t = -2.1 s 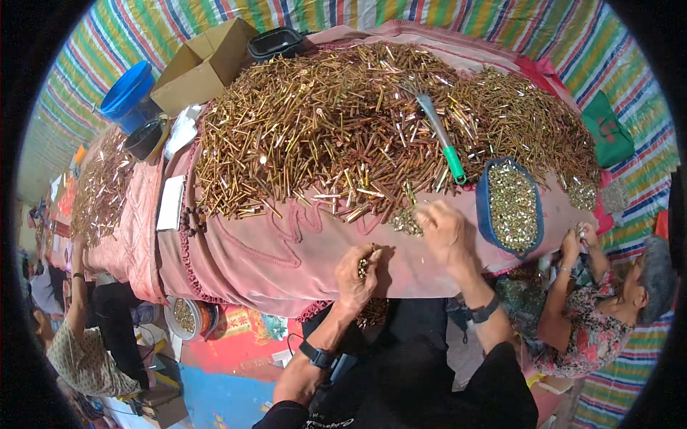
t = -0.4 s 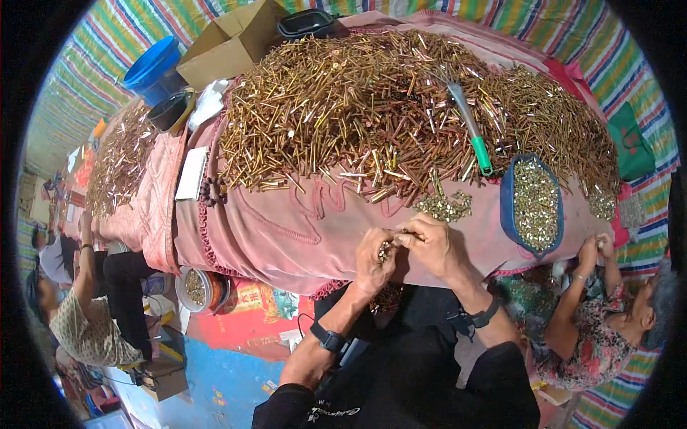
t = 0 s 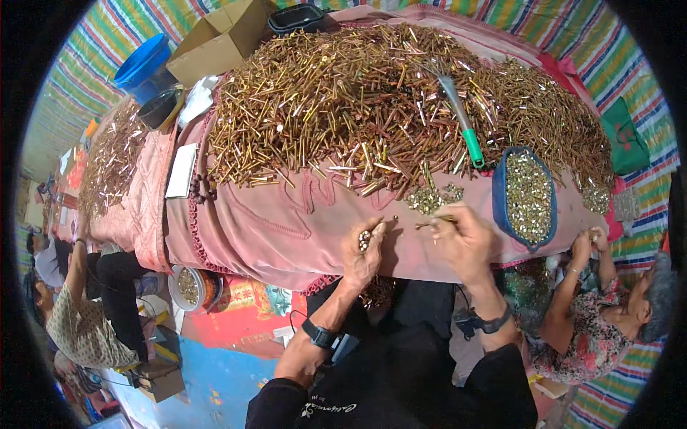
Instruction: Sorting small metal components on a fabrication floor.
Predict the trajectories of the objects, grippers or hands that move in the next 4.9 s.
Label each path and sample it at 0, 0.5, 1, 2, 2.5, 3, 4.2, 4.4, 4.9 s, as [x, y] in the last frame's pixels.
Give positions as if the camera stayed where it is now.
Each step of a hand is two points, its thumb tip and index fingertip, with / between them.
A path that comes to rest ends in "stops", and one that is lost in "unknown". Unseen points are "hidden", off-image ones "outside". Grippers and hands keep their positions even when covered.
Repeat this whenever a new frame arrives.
bundle of brass tubes: [365, 239] [365, 242] [374, 246] stops
left hand: [381, 228]/[379, 222] [383, 228]/[381, 221] [388, 230]/[386, 223] [391, 234]/[389, 227] [389, 236]/[390, 226] [388, 239]/[390, 229] stops
right hand: [432, 224]/[438, 218] [403, 225]/[410, 218] [397, 234]/[399, 229] [407, 220]/[402, 211] [402, 233]/[391, 222] [404, 232]/[395, 223] [400, 235]/[396, 227] [400, 232]/[401, 226] [395, 236]/[397, 225]

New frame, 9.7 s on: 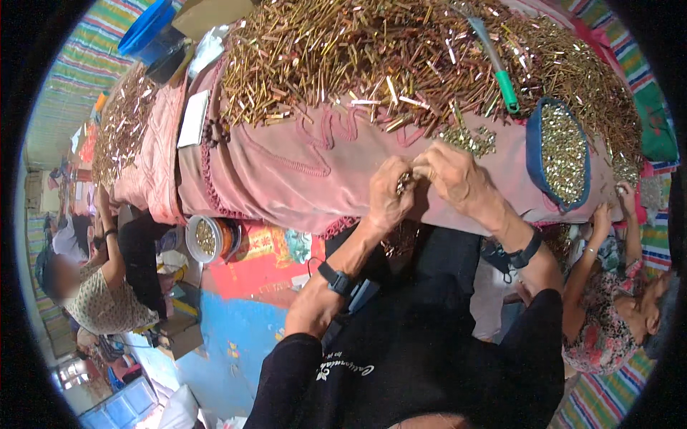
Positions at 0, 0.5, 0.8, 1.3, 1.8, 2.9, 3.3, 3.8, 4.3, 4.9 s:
bundle of brass tubes: [405, 182] [406, 180] [407, 179] [408, 182] [414, 179] [413, 181] [412, 182] [408, 181] [405, 183] [395, 172]
left hand: [410, 180]/[411, 170] [412, 179]/[414, 167] [414, 178]/[415, 169] [412, 178]/[418, 167] [415, 179]/[417, 168] [416, 180]/[417, 169] [412, 181]/[418, 170] [412, 180]/[414, 170] [408, 181]/[415, 170] [410, 163]/[408, 150]
right hand: [422, 171]/[424, 164] [431, 171]/[420, 163] [432, 172]/[420, 163] [427, 173]/[412, 157] [422, 158]/[417, 143] [430, 168]/[439, 161] [424, 168]/[435, 162] [424, 165]/[439, 159] [419, 172]/[431, 167] [460, 139]/[468, 142]

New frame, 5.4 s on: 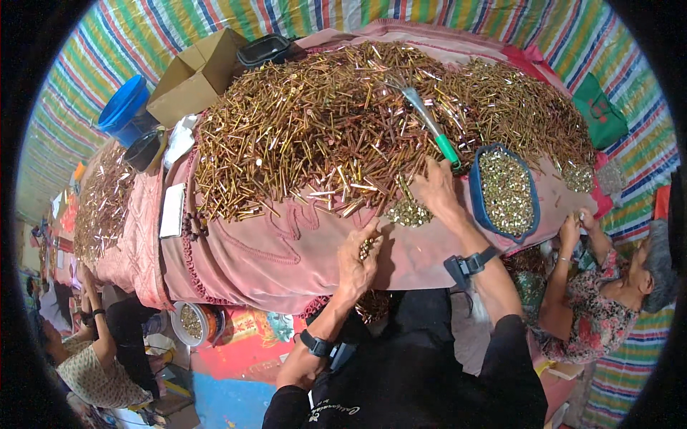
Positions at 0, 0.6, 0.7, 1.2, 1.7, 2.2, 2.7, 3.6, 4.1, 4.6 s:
single brass rod: [405, 188] [406, 181] [405, 180] [408, 191] [390, 231] hidden hidden hidden hidden hidden
left hand: [380, 239]/[377, 220] [376, 237]/[375, 231] [377, 238]/[376, 232] [377, 240]/[374, 237] [381, 244]/[378, 239] [379, 243]/[376, 237] [382, 244]/[377, 235] [378, 248]/[380, 238] stops
right hand: [421, 176]/[432, 155] [410, 183]/[414, 183] [405, 183]/[411, 186] [407, 191]/[411, 188] [384, 233]/[381, 217] [419, 209]/[416, 204] [427, 195]/[436, 196] [391, 239]/[386, 230] [392, 237]/[387, 227] [393, 238]/[390, 233]

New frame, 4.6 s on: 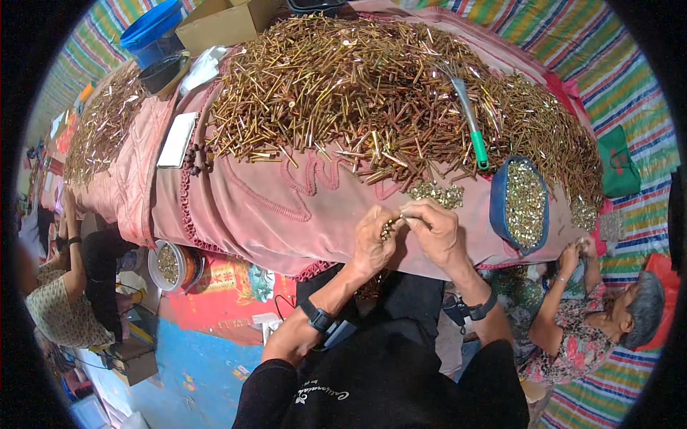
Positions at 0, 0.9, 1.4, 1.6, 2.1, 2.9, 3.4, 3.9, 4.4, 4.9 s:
left hand: [400, 223]/[399, 216] [409, 222]/[405, 219] [409, 220]/[401, 218] [406, 218]/[399, 216] [409, 220]/[400, 219] [395, 228]/[393, 224] [391, 229]/[391, 224] [391, 228]/[388, 225] [393, 228]/[391, 224] [395, 233]/[398, 227]
right hand: [410, 218]/[408, 212] [416, 221]/[416, 219] [415, 218]/[418, 218] [414, 215]/[419, 210] [415, 219]/[419, 213] [399, 228]/[404, 217] [398, 229]/[402, 216] [394, 229]/[405, 221] [399, 224]/[402, 217] [403, 215]/[401, 210]

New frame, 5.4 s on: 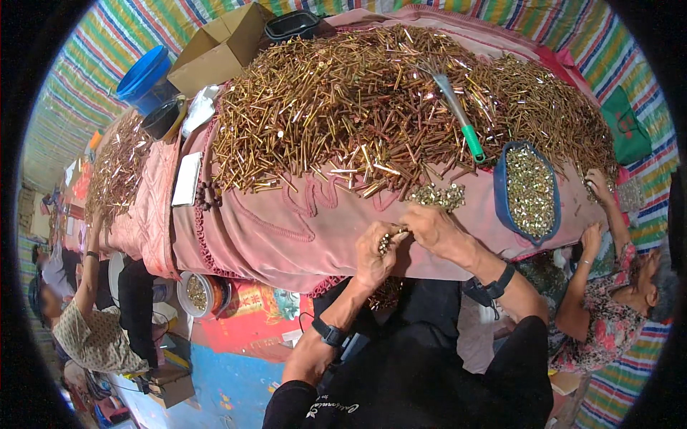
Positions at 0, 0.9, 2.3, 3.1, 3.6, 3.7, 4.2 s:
right hand: [411, 226]/[407, 219] [414, 229]/[406, 222] [408, 235]/[404, 227] [404, 236]/[404, 228] stops

